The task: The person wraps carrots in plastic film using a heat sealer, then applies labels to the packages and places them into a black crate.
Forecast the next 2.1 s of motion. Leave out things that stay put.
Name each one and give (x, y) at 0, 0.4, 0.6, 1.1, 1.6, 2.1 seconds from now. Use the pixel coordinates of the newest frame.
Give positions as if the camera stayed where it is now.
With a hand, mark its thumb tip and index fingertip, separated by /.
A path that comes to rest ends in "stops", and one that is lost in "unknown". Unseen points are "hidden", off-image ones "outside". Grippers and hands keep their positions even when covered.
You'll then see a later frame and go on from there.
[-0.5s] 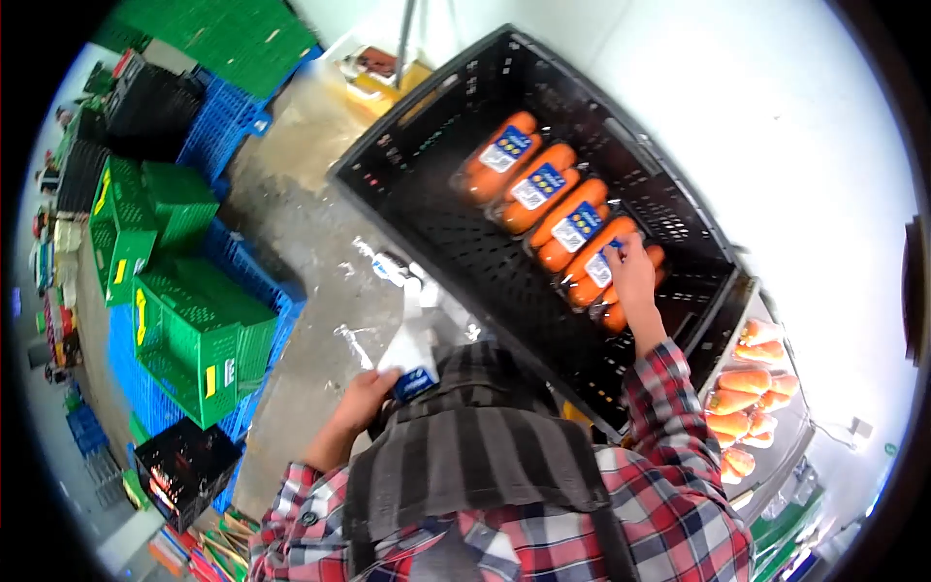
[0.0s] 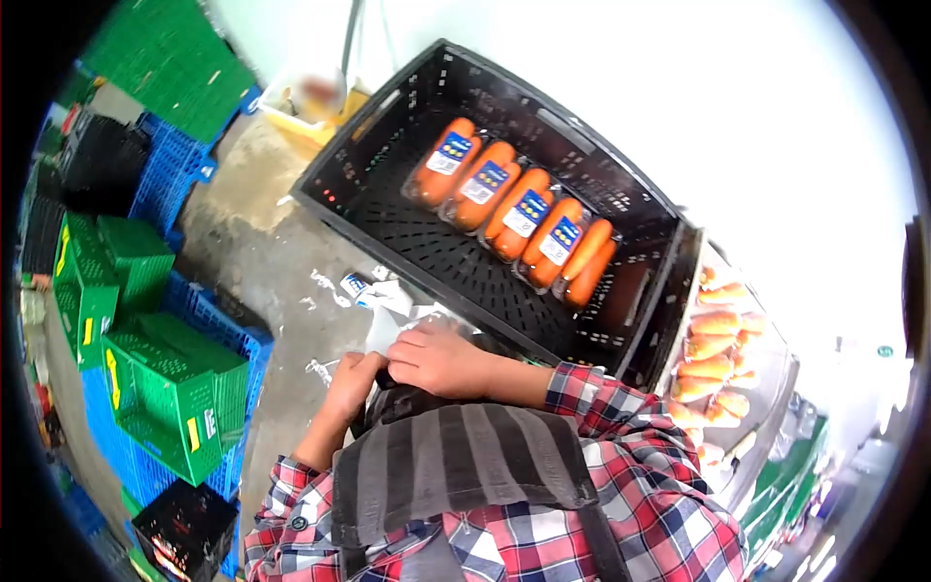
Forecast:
roll of labels with white backing strip: (381, 352) (399, 369) (385, 351) (395, 383) (394, 393) (382, 410)
blue and white label: hidden hidden (423, 347) (591, 263) (589, 262) (593, 282)
left hand: (382, 358)/(384, 377) (395, 343)/(409, 354) (360, 331)/(374, 334) (365, 366)/(381, 369) (397, 415)/(405, 412) (384, 392)/(386, 398)
right hand: (408, 376)/(407, 369) (421, 387)/(417, 378) (478, 329)/(477, 325) (600, 257)/(607, 246) (593, 236)/(604, 217) (407, 424)/(405, 414)

